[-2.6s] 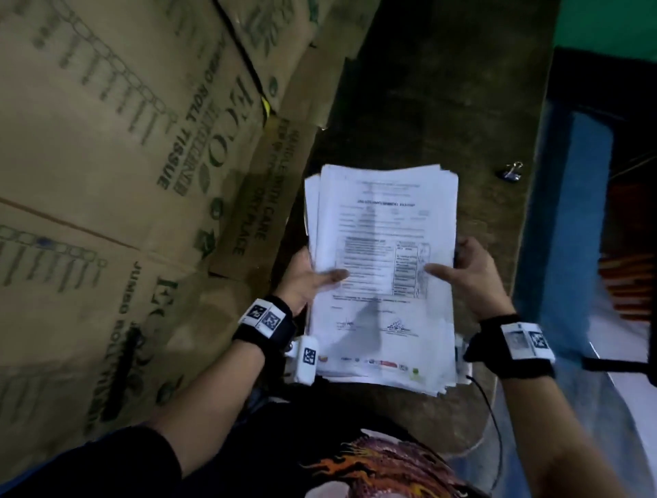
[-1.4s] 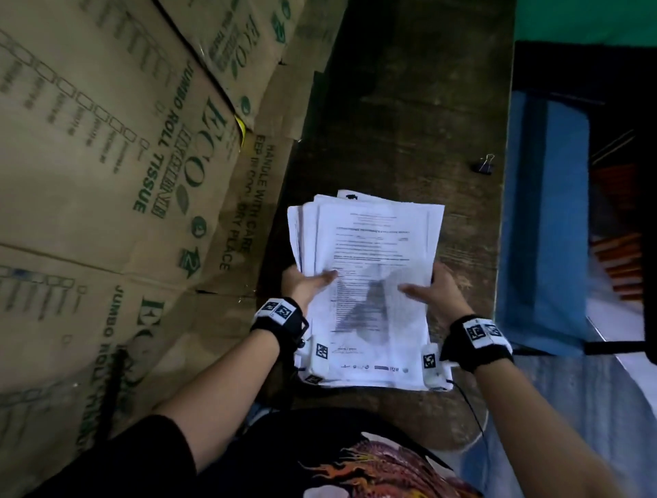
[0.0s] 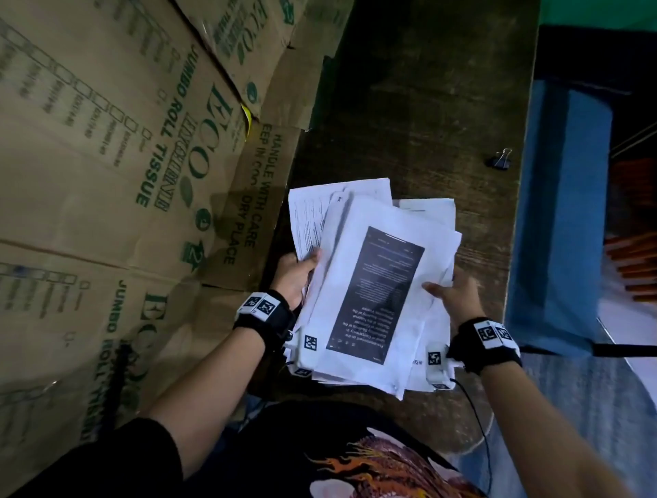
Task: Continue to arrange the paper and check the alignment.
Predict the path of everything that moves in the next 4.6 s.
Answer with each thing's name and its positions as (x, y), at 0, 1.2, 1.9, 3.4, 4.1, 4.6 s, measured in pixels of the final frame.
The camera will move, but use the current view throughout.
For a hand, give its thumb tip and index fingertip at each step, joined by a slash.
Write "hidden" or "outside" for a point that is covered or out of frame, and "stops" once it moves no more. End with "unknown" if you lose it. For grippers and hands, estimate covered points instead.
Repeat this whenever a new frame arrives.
stack of printed white paper: (373, 290) (389, 274) (395, 243) (371, 297) (369, 300) (411, 213)
left hand: (321, 252)/(321, 254) (358, 263)/(313, 221) (365, 221)/(332, 192) (338, 301)/(317, 288) (334, 320)/(327, 279) (338, 256)/(315, 223)
right hand: (423, 285)/(429, 274) (425, 286)/(429, 271) (466, 243)/(477, 201) (404, 314)/(429, 307) (382, 332)/(390, 334) (427, 277)/(443, 260)

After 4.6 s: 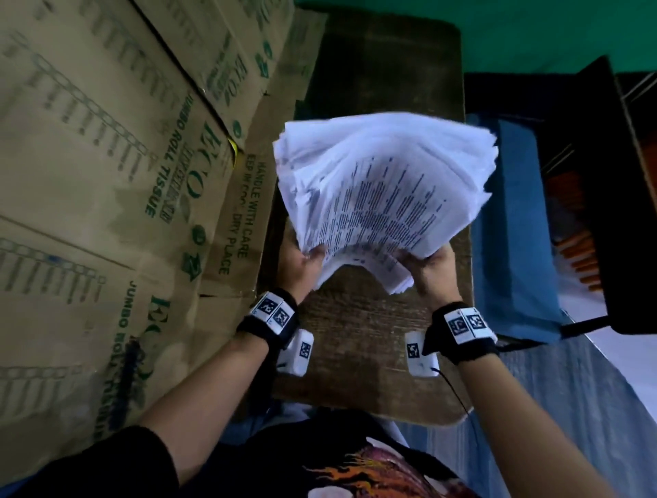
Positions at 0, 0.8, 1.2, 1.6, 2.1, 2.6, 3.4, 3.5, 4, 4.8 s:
stack of printed white paper: (380, 200) (371, 224) (368, 223) (363, 212) (351, 217) (359, 210) (369, 221) (370, 220) (366, 212) (378, 194)
left hand: (325, 242)/(302, 219) (322, 220)/(319, 197) (320, 212)/(313, 196) (324, 210)/(322, 191) (326, 222)/(322, 193) (328, 202)/(318, 188) (326, 221)/(320, 212) (324, 221)/(316, 206) (316, 213)/(310, 225) (326, 176)/(320, 153)
right hand: (399, 251)/(411, 238) (404, 218)/(415, 200) (427, 224)/(436, 189) (412, 207)/(412, 182) (381, 190)/(390, 116) (413, 198)/(427, 162) (380, 269)/(387, 257) (384, 268)/(391, 260) (400, 235)/(405, 204) (429, 176)/(438, 159)

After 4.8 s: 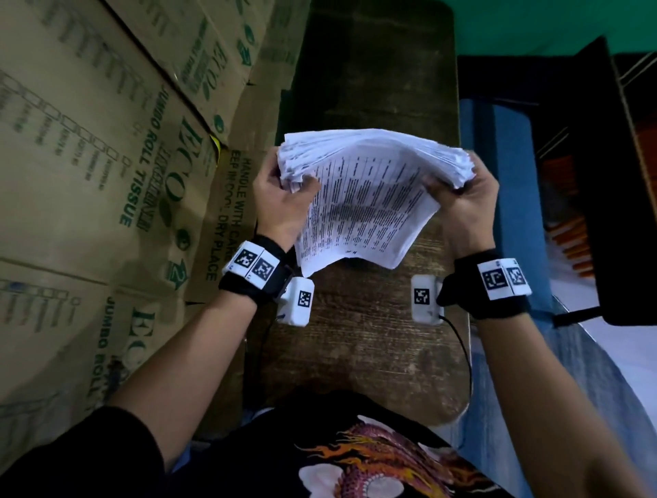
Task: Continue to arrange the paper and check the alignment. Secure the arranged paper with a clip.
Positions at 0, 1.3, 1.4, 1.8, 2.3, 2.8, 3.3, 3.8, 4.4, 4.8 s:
stack of printed white paper: (368, 200) (354, 266) (353, 275) (354, 275) (353, 274) (352, 275) (352, 274) stops
black binder clip: (443, 162) (443, 162) (443, 162) (443, 162) (443, 162) (443, 162) (432, 177) (391, 185) (356, 199) (359, 196)
left hand: (312, 182)/(304, 158) (319, 221)/(306, 211) (317, 230)/(306, 223) (316, 218)/(299, 216) (318, 212)/(322, 207) (327, 220)/(322, 204) (325, 230)/(319, 206) (333, 216)/(331, 206) (332, 214)/(335, 207) (333, 212)/(335, 203)
right hand: (421, 181)/(431, 163) (383, 233)/(396, 222) (380, 239)/(391, 228) (382, 216)/(401, 219) (373, 211)/(371, 204) (421, 169)/(422, 157) (437, 172)/(443, 176) (394, 189)/(397, 183) (361, 201)/(365, 199) (363, 197)/(363, 187)

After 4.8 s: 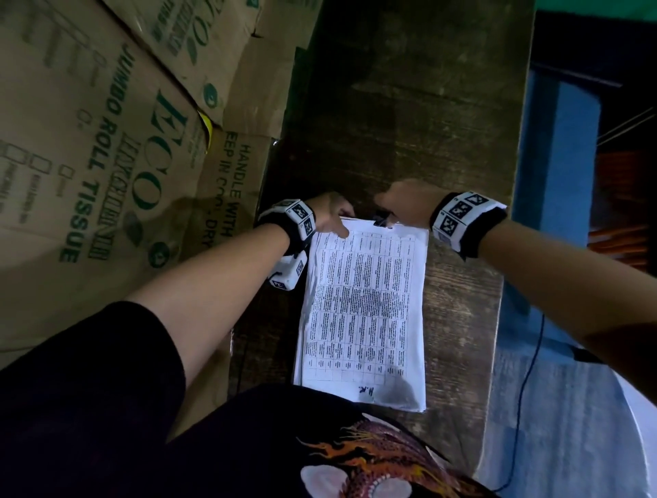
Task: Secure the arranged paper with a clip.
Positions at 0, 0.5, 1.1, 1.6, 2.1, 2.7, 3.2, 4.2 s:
stack of printed white paper: (362, 310) (362, 312) (361, 309) (361, 307) (365, 295) (384, 222) (432, 204) (468, 152)
black binder clip: (383, 220) (376, 226) (374, 221) (383, 222) (391, 209) (396, 133) (445, 131) (490, 88)
left hand: (347, 237)/(351, 220) (349, 237)/(357, 216) (346, 235)/(331, 207) (354, 241)/(345, 230) (353, 277)/(339, 244) (362, 231)/(322, 211) (387, 233)/(370, 192) (424, 188)/(422, 160)
right hand: (387, 222)/(389, 208) (379, 227)/(380, 214) (381, 222)/(380, 220) (378, 253)/(387, 210) (384, 238)/(380, 225) (412, 259)/(407, 256) (454, 244)/(483, 215) (466, 215)/(485, 184)

